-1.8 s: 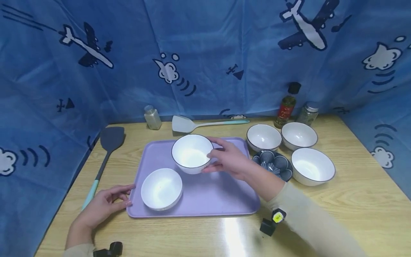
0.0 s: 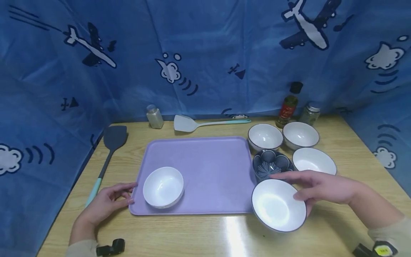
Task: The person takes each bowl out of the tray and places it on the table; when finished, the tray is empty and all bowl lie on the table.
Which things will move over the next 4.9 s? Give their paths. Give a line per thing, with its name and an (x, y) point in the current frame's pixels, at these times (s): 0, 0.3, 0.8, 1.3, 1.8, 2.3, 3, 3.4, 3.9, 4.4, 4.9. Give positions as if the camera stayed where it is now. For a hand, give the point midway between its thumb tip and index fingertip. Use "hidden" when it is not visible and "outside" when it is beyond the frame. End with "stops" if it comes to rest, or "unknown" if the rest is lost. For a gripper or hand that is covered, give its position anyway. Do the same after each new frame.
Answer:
white bowl with dark rim: (279, 206) (286, 209) (285, 209) stops
right hand: (280, 184) (286, 187) (284, 189) (285, 189) (285, 188) (290, 182) (276, 173) (255, 171) (226, 167) (195, 168) (180, 171)

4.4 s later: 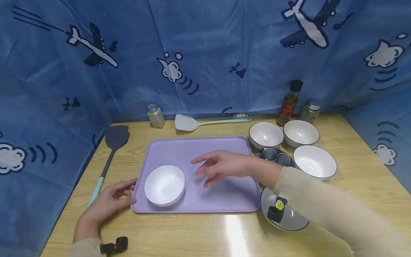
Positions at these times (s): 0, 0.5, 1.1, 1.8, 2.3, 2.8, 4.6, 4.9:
plain white bowl: (165, 186) (165, 186) (164, 186) (166, 184) (175, 178) (199, 168) hidden hidden
right hand: (197, 167) (182, 169) (178, 172) (178, 170) (188, 163) (212, 153) unknown

